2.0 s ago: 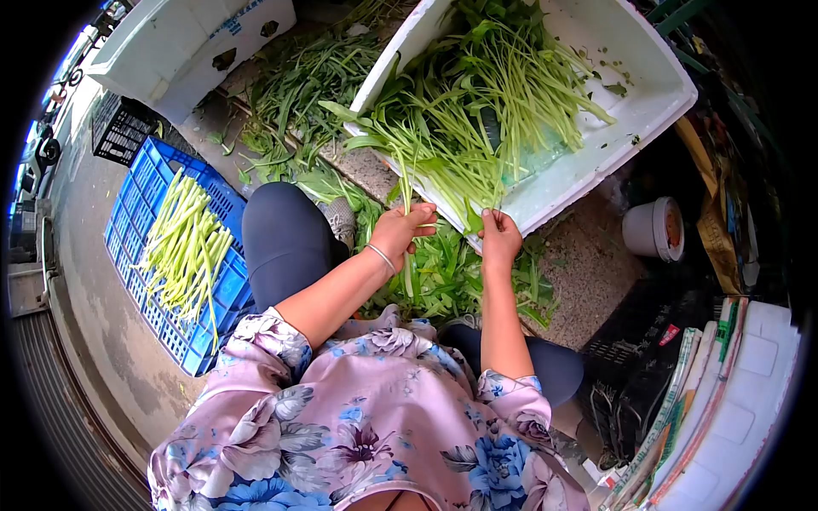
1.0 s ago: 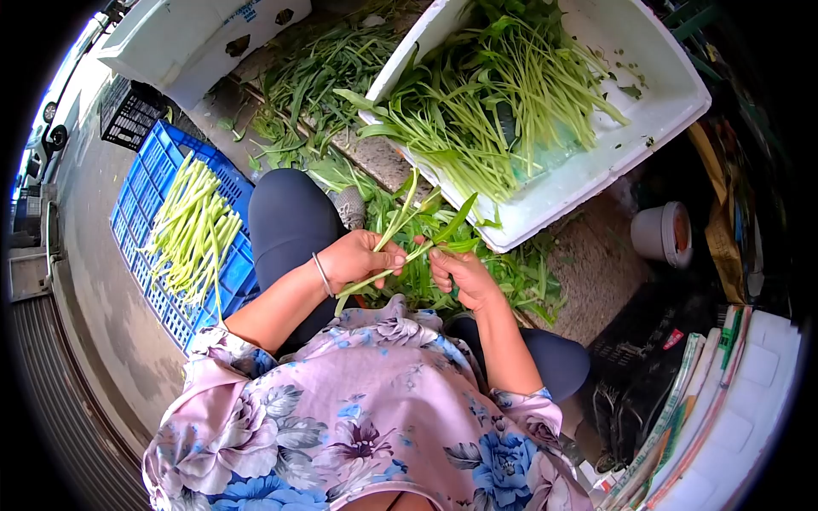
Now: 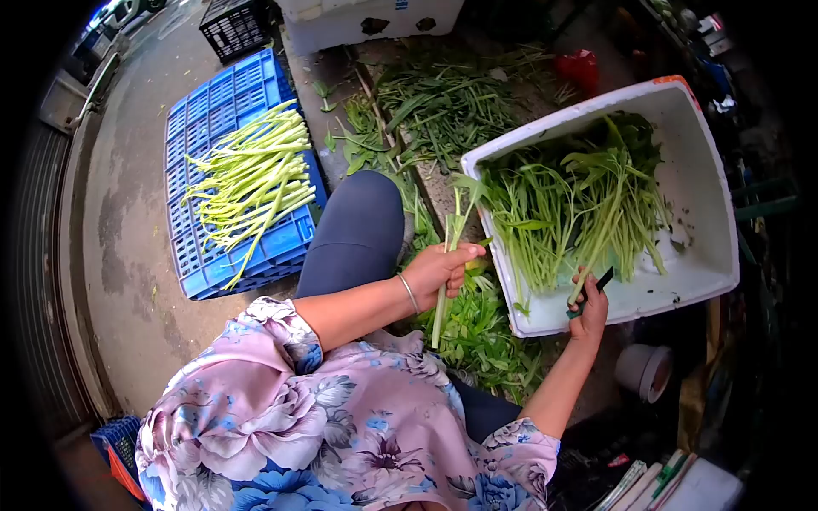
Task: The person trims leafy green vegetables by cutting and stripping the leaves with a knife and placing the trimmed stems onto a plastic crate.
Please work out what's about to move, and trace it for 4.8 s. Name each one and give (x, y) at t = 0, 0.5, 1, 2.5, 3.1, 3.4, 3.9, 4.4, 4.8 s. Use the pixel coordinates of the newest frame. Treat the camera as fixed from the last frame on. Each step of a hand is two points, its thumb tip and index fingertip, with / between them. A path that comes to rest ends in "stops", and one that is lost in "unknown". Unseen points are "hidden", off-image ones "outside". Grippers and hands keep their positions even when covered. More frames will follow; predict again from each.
small green-handled knife: (593, 290) (517, 341) (534, 347) (516, 339) (522, 273) (575, 309) (504, 339) (534, 327) (529, 289)
bunch of green vegetable stems: (450, 253) (496, 284) (480, 289) (442, 291) (430, 257) (442, 244) (498, 276) (475, 291) (449, 243)
left hand: (474, 249)/(481, 254) (527, 292)/(526, 278) (495, 314)/(497, 306) (449, 305)/(454, 310) (449, 229)/(458, 240) (468, 226)/(474, 242) (529, 273)/(526, 262) (490, 314)/(491, 307) (477, 249)/(478, 248)
right hand: (591, 272)/(582, 266) (509, 331)/(499, 323) (556, 343)/(535, 313) (533, 321)/(526, 295) (522, 274)/(533, 271) (582, 297)/(569, 287) (482, 336)/(482, 332) (555, 317)/(526, 295) (471, 345)/(477, 342)

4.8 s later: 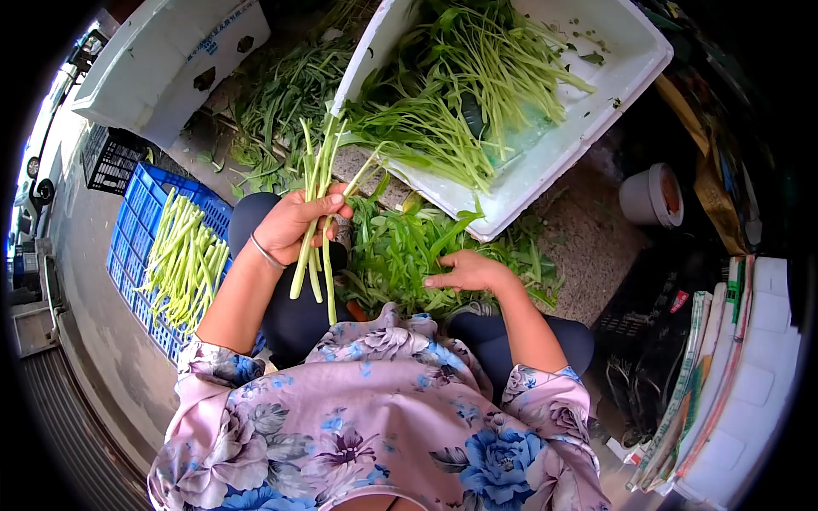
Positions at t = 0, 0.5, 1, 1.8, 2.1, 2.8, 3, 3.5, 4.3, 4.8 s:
small green-handled knife: (449, 193) (439, 168) (486, 235) (470, 234) (463, 230) (433, 155) (460, 148) (475, 188) (469, 231) (486, 228)
bunch of green vegetable stems: (314, 211) (302, 195) (376, 195) (398, 234) (376, 237) (322, 186) (325, 185) (409, 192) (409, 215) (406, 217)
left hand: (340, 197)/(350, 194) (308, 170)/(322, 167) (398, 186)/(401, 183) (417, 261)/(414, 250) (399, 251)/(399, 240) (324, 158)/(332, 158) (332, 160)/(339, 160) (440, 187)/(437, 183) (432, 197)/(430, 197) (434, 216)/(433, 211)
right hand: (428, 281)/(441, 274) (435, 174)/(437, 162) (473, 226)/(465, 223) (476, 211)/(450, 210) (456, 224)/(449, 233) (430, 162)/(435, 154) (445, 147)/(449, 143) (460, 179)/(458, 177) (445, 232)/(462, 229) (509, 206)/(459, 197)

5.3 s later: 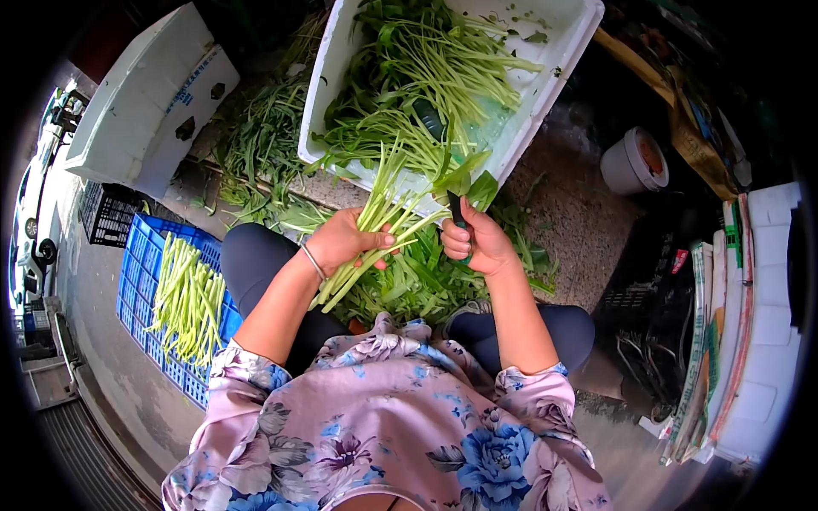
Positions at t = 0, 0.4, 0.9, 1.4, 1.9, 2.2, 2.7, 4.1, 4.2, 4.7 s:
small green-handled knife: (459, 218) (467, 214) (467, 240) (499, 254) (413, 256) hidden hidden hidden hidden hidden
bunch of green vegetable stems: (371, 230) (380, 223) (404, 236) (376, 229) (388, 231) (415, 241) (458, 230) (463, 237) stops
left hand: (394, 239)/(389, 232) (401, 236)/(395, 228) (413, 254)/(409, 245) (398, 245)/(396, 239) (391, 204)/(403, 206) (385, 208)/(391, 216) unknown
right hand: (469, 195)/(450, 209) (468, 211)/(467, 212) (479, 221)/(457, 219) (513, 232)/(502, 229) (392, 252)/(396, 238) (406, 262)/(406, 255) (441, 251)/(442, 251) (448, 255)/(451, 246) (450, 255)/(453, 247) (443, 255)/(446, 251)

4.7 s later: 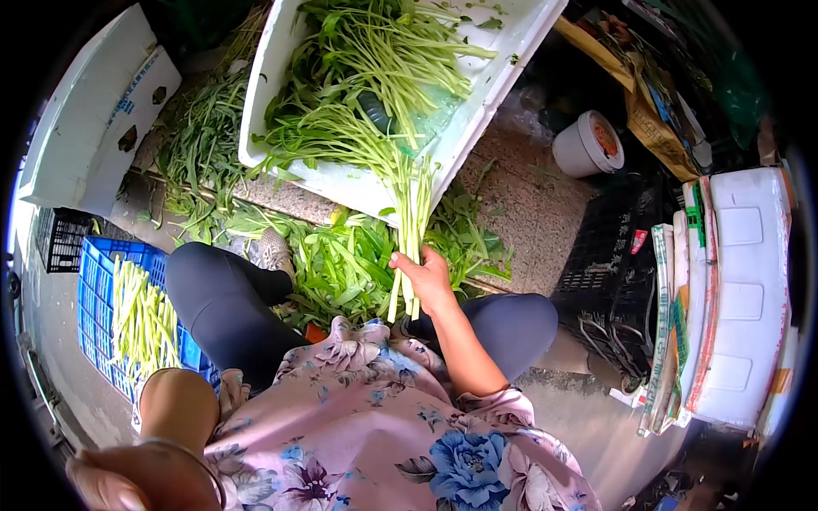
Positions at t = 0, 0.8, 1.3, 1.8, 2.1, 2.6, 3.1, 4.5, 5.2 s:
small green-handled knife: hidden (334, 238) (387, 166) (387, 217) (395, 236) (364, 230) (374, 199) (352, 231) (361, 207)
bunch of green vegetable stems: (410, 236) (311, 218) (287, 217) (304, 206) (311, 216) (299, 235) (288, 261) (313, 211) (308, 218)
left hand: outside (304, 215)/(333, 216) (304, 210)/(308, 212) (330, 208)/(331, 206) (341, 230)/(340, 223) (325, 261)/(323, 251) (301, 291)/(307, 275) (342, 224)/(341, 217) (331, 242)/(330, 232)
right hand: (395, 255)/(398, 251) (322, 247)/(338, 212) (383, 168)/(391, 167) (361, 228)/(366, 223) (380, 237)/(374, 244) (364, 231)/(351, 223) (390, 175)/(348, 179) (343, 236)/(346, 232) (356, 184)/(333, 200)

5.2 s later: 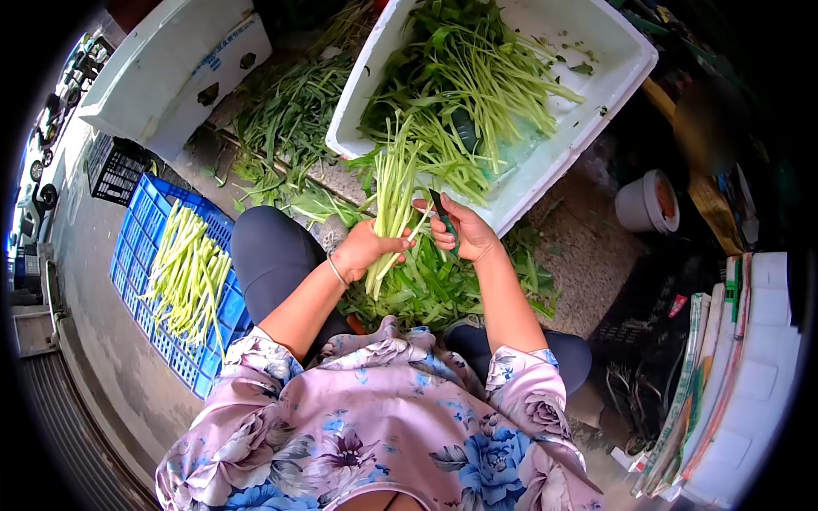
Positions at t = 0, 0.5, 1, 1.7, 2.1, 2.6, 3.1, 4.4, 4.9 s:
small green-handled knife: (444, 217) (435, 216) (428, 214) (441, 232) (421, 230) (417, 232) hidden (439, 274) (436, 244)
bunch of green vegetable stems: (391, 215) (352, 197) (372, 205) (366, 234) (362, 239) (349, 248) (294, 225) (377, 236) (328, 223)
left hand: (408, 243)/(408, 233) (374, 204)/(376, 191) (394, 227)/(390, 218) (386, 263)/(385, 252) (372, 284)/(376, 270) (354, 296)/(360, 281) (311, 242)/(323, 228) (395, 263)/(392, 255) (355, 239)/(357, 232)
right hand: (444, 194)/(418, 203) (434, 253)/(455, 265) (424, 201)/(427, 208) (441, 233)/(433, 228) (426, 211)/(392, 218) (421, 217)/(399, 222) (405, 296)/(419, 283) (451, 253)/(426, 255) (411, 264)/(420, 263)

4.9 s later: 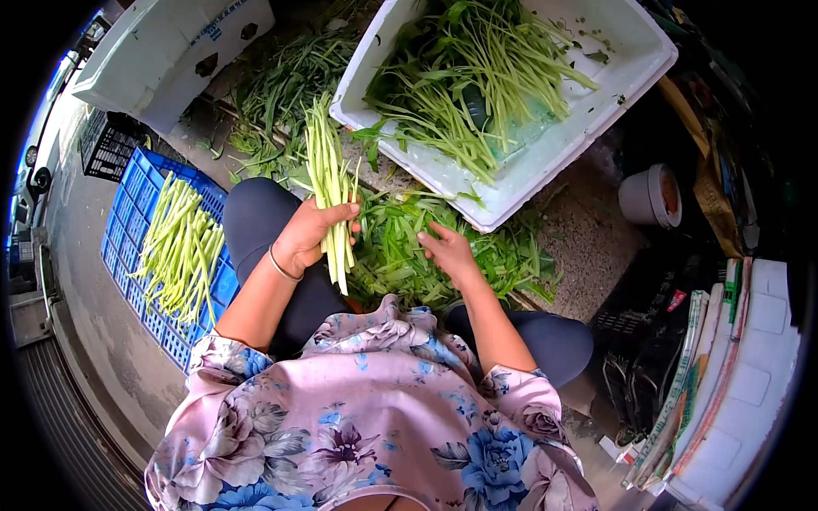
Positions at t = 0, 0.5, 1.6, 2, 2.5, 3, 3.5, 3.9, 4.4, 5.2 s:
small green-handled knife: (443, 220) (440, 198) (432, 225) (451, 247) (478, 258) (478, 260) (490, 213) (488, 211) (500, 211) (512, 211)
bunch of green vegetable stems: (332, 194) (351, 219) (381, 201) (394, 205) (390, 206) (398, 179) (411, 184) (418, 163) (400, 152) (423, 179)
left hand: (361, 212)/(362, 204) (374, 211)/(376, 215) (411, 242)/(407, 224) (409, 258)/(408, 240) (409, 248)/(411, 227) (436, 184)/(423, 160) (460, 195)/(452, 183) (468, 199)/(460, 178) (458, 177)/(464, 164) (483, 245)/(480, 209)
right hand: (415, 240)/(424, 240) (431, 197)/(425, 202) (432, 224)/(425, 206) (460, 228)/(434, 224) (484, 224)/(470, 221) (509, 232)/(503, 218) (515, 194)/(508, 182) (515, 186)/(510, 174) (499, 188)/(491, 190) (499, 186)/(492, 201)

